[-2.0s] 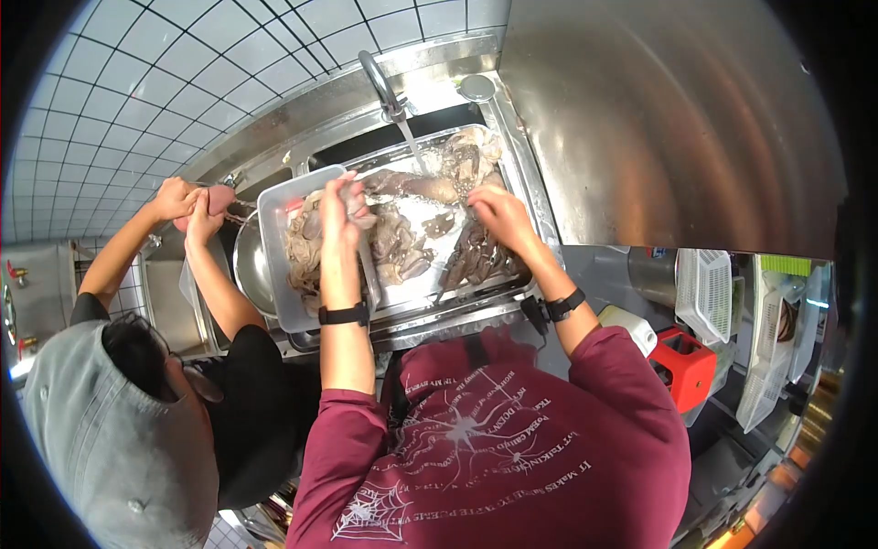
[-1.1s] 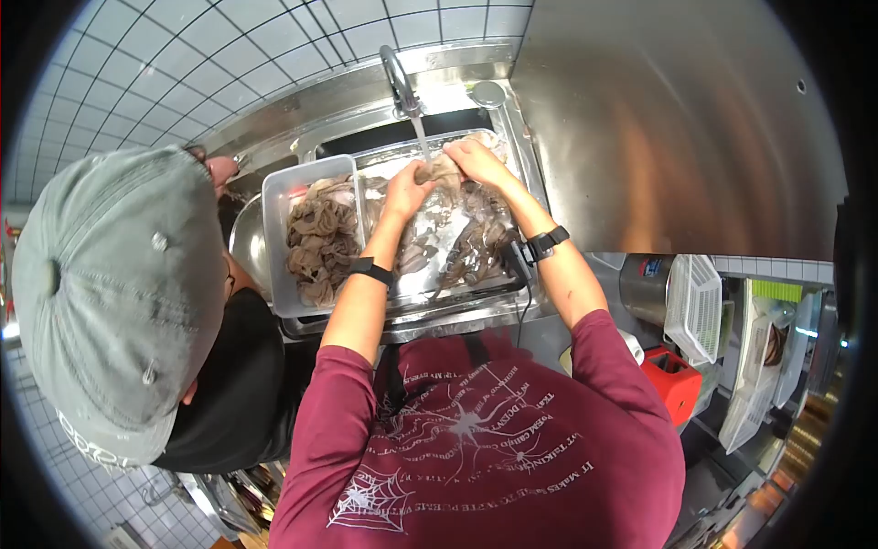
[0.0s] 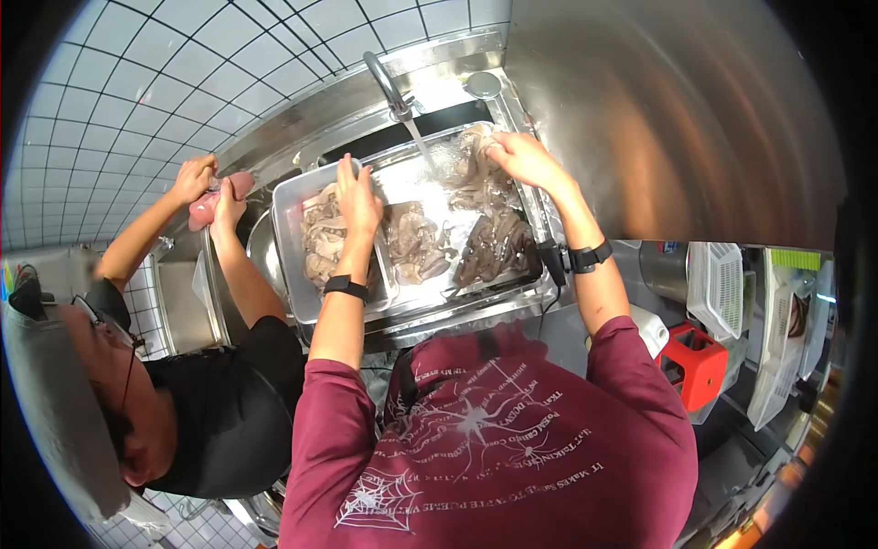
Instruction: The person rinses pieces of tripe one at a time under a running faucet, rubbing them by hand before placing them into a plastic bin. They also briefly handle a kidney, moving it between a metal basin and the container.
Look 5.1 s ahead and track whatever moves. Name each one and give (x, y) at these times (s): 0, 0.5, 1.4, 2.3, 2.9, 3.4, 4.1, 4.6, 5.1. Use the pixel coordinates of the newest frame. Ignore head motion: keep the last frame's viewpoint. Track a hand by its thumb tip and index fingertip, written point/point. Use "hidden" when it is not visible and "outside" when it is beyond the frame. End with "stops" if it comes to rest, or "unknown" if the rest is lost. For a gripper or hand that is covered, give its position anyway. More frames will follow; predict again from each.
thin beige tripe sheet: (471, 155) (447, 147) (419, 157) (422, 163) (421, 153) (409, 139) (421, 145) (422, 143) (396, 147)
left hand: (369, 193)/(368, 167) (442, 164)/(436, 155) (404, 129)/(409, 131) (397, 154)/(395, 143) (378, 161)/(378, 159) (405, 149)/(413, 144) (389, 135)/(411, 112) (399, 138)/(422, 128) (366, 161)/(372, 142)
right hand: (487, 151)/(492, 151) (446, 125)/(460, 146) (435, 142)/(430, 151) (444, 144)/(441, 133) (437, 118)/(424, 97) (417, 135)/(400, 107) (460, 140)/(457, 129) (439, 101)/(413, 113) (417, 112)/(403, 107)

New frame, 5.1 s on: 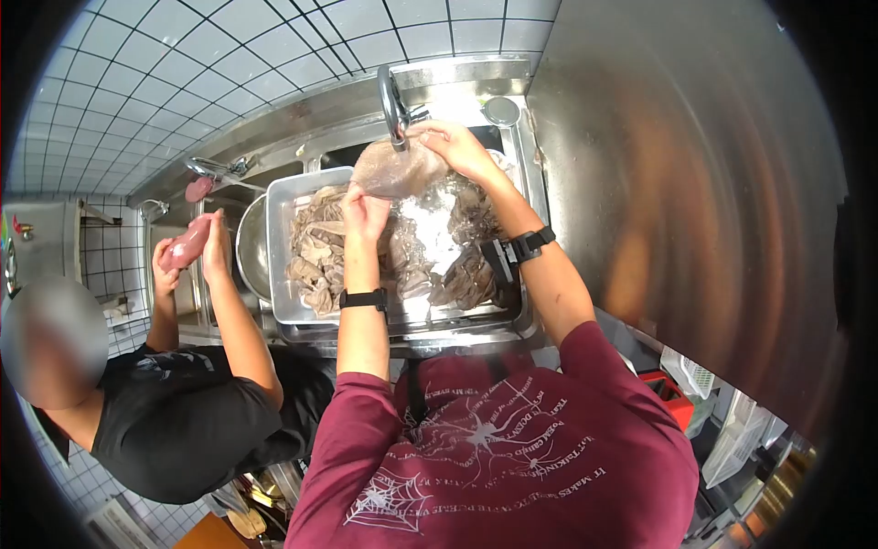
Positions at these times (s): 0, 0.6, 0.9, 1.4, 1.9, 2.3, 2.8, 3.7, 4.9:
thin beige tripe sheet: (398, 167) (424, 207) (371, 201) (323, 260) hidden hidden hidden hidden hidden
long beige tripe piece: hidden (406, 286) (406, 286) (401, 249) (416, 230) (440, 197) (409, 195) (424, 184) (426, 185)
left hand: (365, 179)/(374, 159) (410, 223)/(407, 202) (377, 213)/(376, 206) (283, 252)/(270, 253) (408, 230)/(407, 226) (432, 207)/(428, 195) (387, 186)/(397, 184) (404, 179)/(414, 173) (401, 176)/(407, 177)
right hand: (425, 139)/(412, 130) (442, 205)/(423, 186) (421, 207)/(405, 189) (408, 253)/(400, 238) (412, 217)/(425, 217) (420, 176)/(431, 180) (428, 182)/(434, 172) (417, 164)/(421, 161) (424, 161)/(424, 158)

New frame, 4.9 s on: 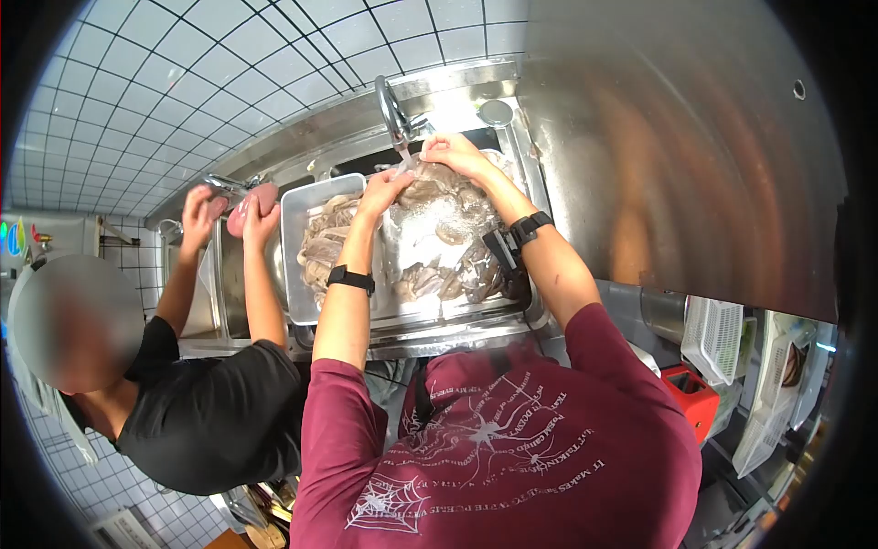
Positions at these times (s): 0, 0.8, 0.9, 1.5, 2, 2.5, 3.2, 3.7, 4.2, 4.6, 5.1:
long beige tripe piece: (427, 180) (411, 181) (413, 180) (410, 176) (405, 181) (400, 186) (413, 172) (428, 199) (420, 176) (427, 164) (418, 161)
left hand: (404, 176)/(410, 177) (388, 162)/(395, 166) (388, 165)/(396, 165) (378, 158)/(390, 164) (405, 157)/(403, 168) (375, 167)/(372, 180) (383, 165)/(385, 169) (403, 173)/(426, 168) (392, 169)/(412, 151) (415, 189)/(410, 171) (413, 189)/(409, 186)
right hand: (423, 159)/(423, 157) (429, 147)/(427, 141) (428, 156)/(428, 150) (437, 154)/(433, 154) (418, 201)/(416, 184) (434, 169)/(434, 169) (423, 141)/(427, 145) (424, 189)/(423, 183) (452, 160)/(444, 171) (430, 142)/(430, 136) (403, 128)/(405, 118)

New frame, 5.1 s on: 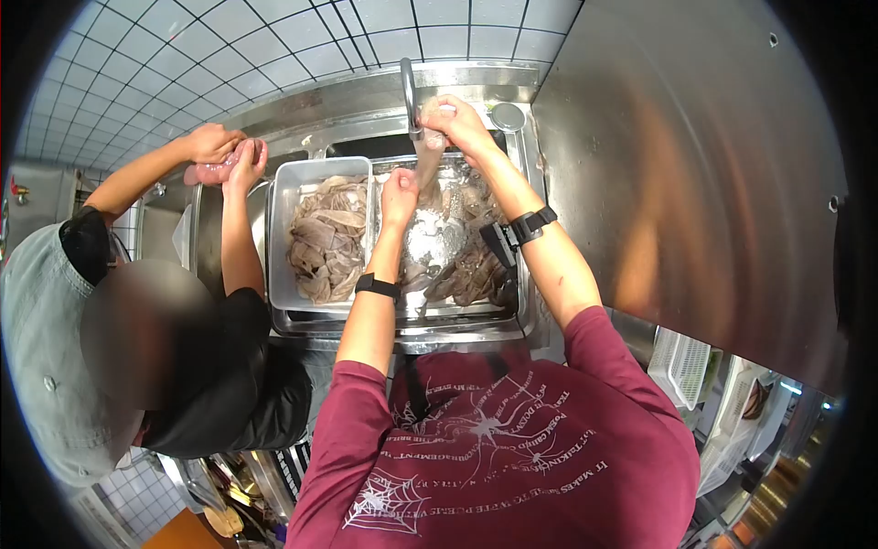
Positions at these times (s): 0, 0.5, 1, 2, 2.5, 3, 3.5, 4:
long beige tripe piece: (429, 155) (432, 154) (423, 182) (415, 175) (448, 177) (417, 175) (404, 208) (334, 217)
left hand: (416, 182)/(412, 178) (398, 165)/(409, 167) (387, 196)/(400, 201) (406, 197)/(395, 183) (428, 177)/(420, 172) (419, 186)/(404, 152) (380, 202)/(379, 177) (341, 239)/(334, 221)
right hand: (424, 119)/(427, 108) (453, 109)/(456, 101) (438, 138)/(439, 116) (432, 178)/(405, 144) (467, 170)/(441, 142) (403, 147)/(394, 138) (456, 205)/(442, 189) (426, 278)/(426, 273)

